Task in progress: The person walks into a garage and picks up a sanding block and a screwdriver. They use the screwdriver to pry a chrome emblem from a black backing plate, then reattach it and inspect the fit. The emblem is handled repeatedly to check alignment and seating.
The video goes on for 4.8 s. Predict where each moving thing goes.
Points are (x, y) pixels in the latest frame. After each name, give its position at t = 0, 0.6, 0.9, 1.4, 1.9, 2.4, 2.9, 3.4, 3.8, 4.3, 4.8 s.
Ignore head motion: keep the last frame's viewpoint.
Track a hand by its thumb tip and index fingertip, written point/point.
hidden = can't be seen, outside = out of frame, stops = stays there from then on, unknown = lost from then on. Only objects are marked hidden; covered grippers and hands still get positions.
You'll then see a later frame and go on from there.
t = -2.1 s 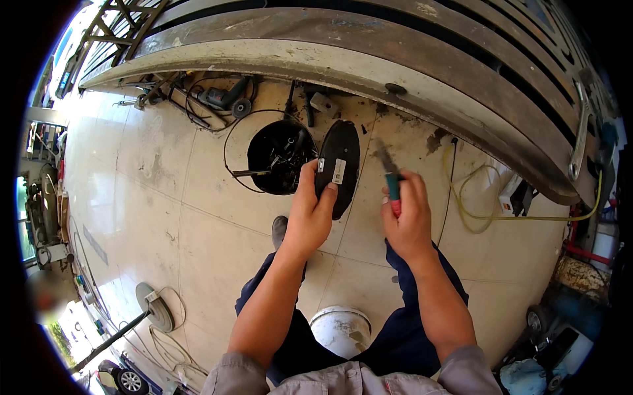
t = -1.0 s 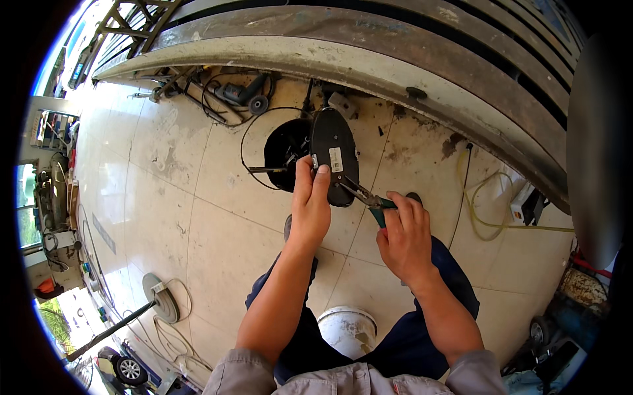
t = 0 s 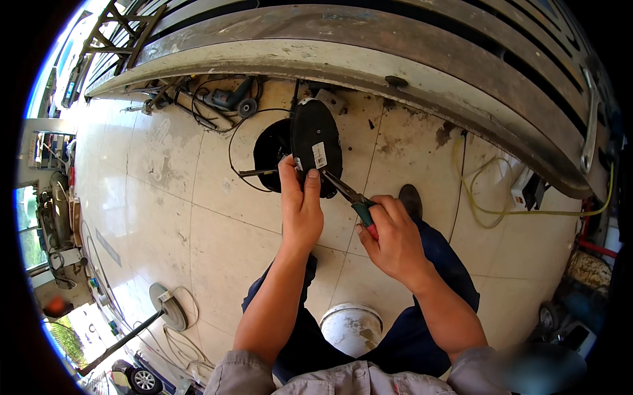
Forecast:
black oval backing plate with white label: (318, 148) (319, 147) (323, 146) (319, 146) (328, 151) (310, 149) (308, 152) (363, 177) (368, 176) (373, 176) (307, 150)
needle-nose pliers with green and red handles: (358, 201) (360, 200) (362, 200) (359, 200) (359, 204) (352, 205) (404, 170) (398, 171) (401, 172) (413, 167) (408, 165)
left hand: (312, 171)/(309, 155) (315, 170)/(307, 149) (320, 174)/(313, 150) (315, 174)/(309, 155) (322, 180)/(319, 158) (307, 173)/(300, 153) (303, 168)/(298, 150) (360, 199)/(349, 167) (360, 199)/(348, 166) (358, 193)/(348, 164) (297, 171)/(291, 147)
right hand: (364, 228)/(372, 212) (364, 229)/(372, 212) (366, 228)/(374, 211) (366, 228)/(374, 213) (364, 229)/(372, 216) (350, 226)/(365, 224) (387, 196)/(390, 187) (383, 193)/(382, 192) (384, 196)/(388, 197) (403, 188)/(391, 181) (403, 183)/(395, 174)

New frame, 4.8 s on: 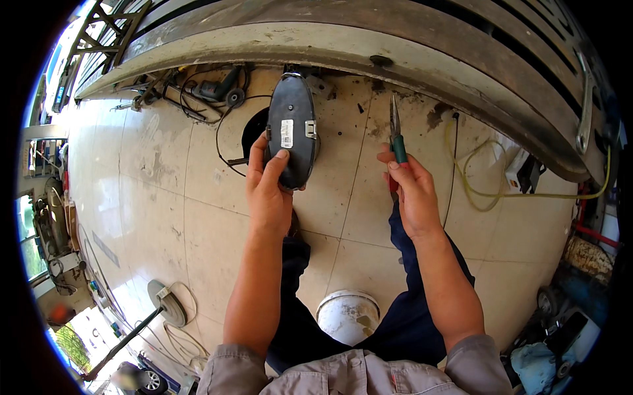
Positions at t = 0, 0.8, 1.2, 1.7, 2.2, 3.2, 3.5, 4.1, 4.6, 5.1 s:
black oval backing plate with white label: (293, 131) (251, 146) (248, 137) (342, 160) (353, 165) (397, 178) (398, 178) (396, 175) (393, 171) (383, 168)
needle-nose pliers with green and red handles: (398, 144) (366, 184) (356, 166) (331, 172) hidden hidden hidden hidden hidden hidden
left hand: (283, 153)/(277, 130) (249, 168)/(235, 144) (248, 162)/(237, 138) (335, 186)/(320, 146) (329, 189)/(321, 158) (381, 197)/(360, 183) (383, 202)/(361, 179) (389, 222)/(361, 164) (388, 217)/(360, 164) (378, 211)/(348, 162)
right hand: (393, 163)/(384, 154) (377, 203)/(360, 197) (354, 186)/(348, 178) (344, 171)/(344, 174) (393, 132)/(347, 114) (450, 162)/(398, 139) (451, 154)/(398, 136) (451, 151)/(402, 134) (449, 151)/(404, 137) (439, 142)/(392, 130)

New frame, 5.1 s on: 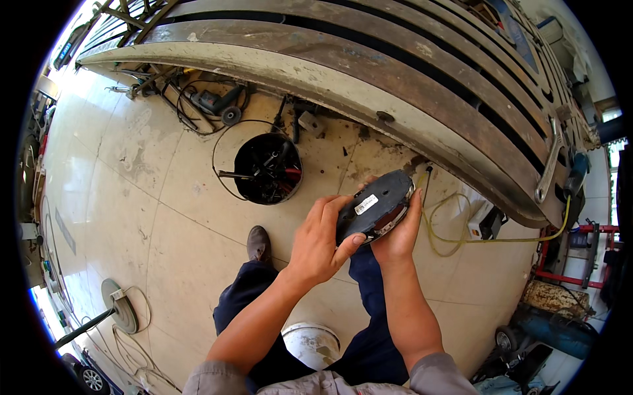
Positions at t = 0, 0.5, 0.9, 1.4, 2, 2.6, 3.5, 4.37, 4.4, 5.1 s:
black oval backing plate with white label: (375, 205) (348, 175) (323, 175) (333, 181) (336, 178) (352, 186) (340, 176) (347, 180) (349, 183) (364, 198)
chrome oval Hyundai emblem: (384, 217) (383, 219) (390, 218) stops
left hand: (368, 240)/(348, 197) (326, 219)/(331, 185) (283, 188)/(326, 185) (329, 203)/(331, 205) (333, 207)/(331, 202) (339, 216)/(335, 211) (329, 209)/(331, 207) (333, 214)/(332, 208) (334, 215)/(334, 207) (339, 222)/(342, 205)
right hand: (421, 189)/(385, 176) (441, 198)/(393, 180) (452, 203)/(405, 179) (456, 207)/(407, 178) (458, 207)/(408, 178) (453, 201)/(402, 180) (454, 204)/(402, 178) (456, 203)/(403, 178) (455, 202)/(403, 177) (451, 200)/(399, 171)

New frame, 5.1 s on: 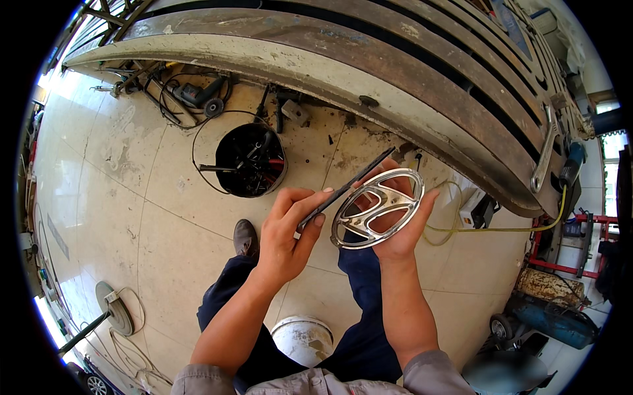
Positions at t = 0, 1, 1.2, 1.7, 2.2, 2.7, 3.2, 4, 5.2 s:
black oval backing plate with white label: (346, 189) (346, 192) (358, 198) (373, 206) (370, 205) (369, 204) (362, 192) (370, 196) (358, 188)
chrome oval Hyundai emblem: (378, 208) (371, 207) (374, 211) (376, 209) (373, 208) (372, 207) (365, 195) (373, 200) (362, 191)
left hand: (319, 216)/(323, 197) (320, 217)/(329, 194) (325, 231)/(340, 199) (349, 250)/(358, 208) (346, 250)/(354, 206) (349, 252)/(346, 203) (347, 241)/(332, 192) (351, 248)/(333, 193) (350, 241)/(325, 189)
right hand: (441, 190)/(384, 159) (431, 182)/(384, 163) (428, 182)/(382, 163) (433, 183)/(382, 163) (433, 184)/(379, 160) (432, 183)/(378, 158) (408, 181)/(372, 153) (421, 194)/(388, 150) (401, 187)/(366, 156)

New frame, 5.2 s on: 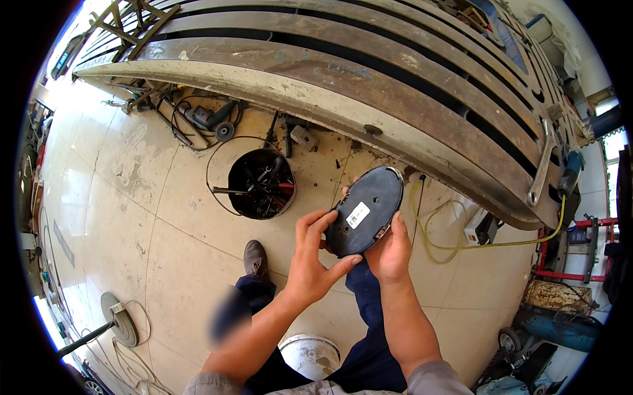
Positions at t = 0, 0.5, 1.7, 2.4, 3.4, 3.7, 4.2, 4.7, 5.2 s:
black oval backing plate with white label: (364, 211) (349, 200) (343, 197) (352, 195) (362, 198) (363, 202) (361, 203) (351, 207) (353, 208)
chrome oval Hyundai emblem: (367, 214) (352, 203) (345, 199) hidden hidden hidden hidden hidden hidden
left hand: (357, 260)/(333, 212) (346, 247)/(318, 203) (343, 245)/(319, 199) (342, 243)/(323, 199) (332, 236)/(329, 210) (334, 236)/(327, 210) (336, 236)/(333, 216) (333, 228)/(332, 224) (340, 235)/(334, 226)
right hand: (402, 210)/(371, 182) (368, 223)/(368, 188) (360, 223)/(366, 193) (370, 211)/(370, 195) (369, 211)/(372, 190) (367, 213)/(367, 193) (365, 214)/(362, 194) (357, 212)/(352, 202) (356, 213)/(356, 202)

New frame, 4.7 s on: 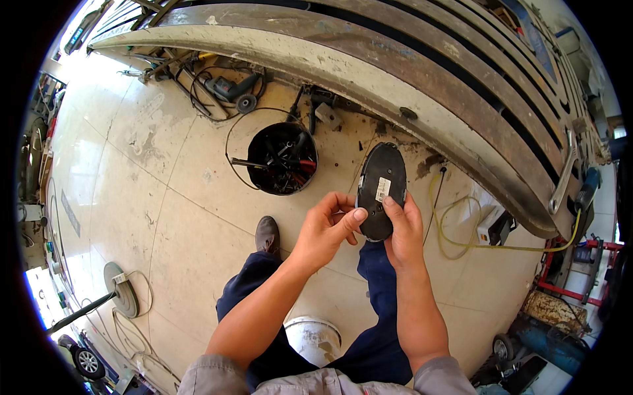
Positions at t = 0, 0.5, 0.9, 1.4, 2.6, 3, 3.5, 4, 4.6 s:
black oval backing plate with white label: (382, 191) (384, 191) (384, 191) (387, 190) (384, 190) (376, 187) stops
left hand: (364, 210)/(360, 206) (369, 218)/(361, 209) (370, 219)/(360, 209) (367, 219)/(360, 210) (362, 208)/(356, 214) (348, 196)/(350, 195) (335, 189)/(346, 196) (335, 189)/(345, 197) (336, 190)/(349, 193)
right hand: (388, 196)/(383, 185) (387, 197)/(386, 185) (384, 200)/(386, 186) (384, 203)/(392, 186) (379, 207)/(387, 183) (377, 206)/(381, 186) (389, 200)/(384, 187) (403, 196)/(387, 194) (404, 196)/(385, 179)

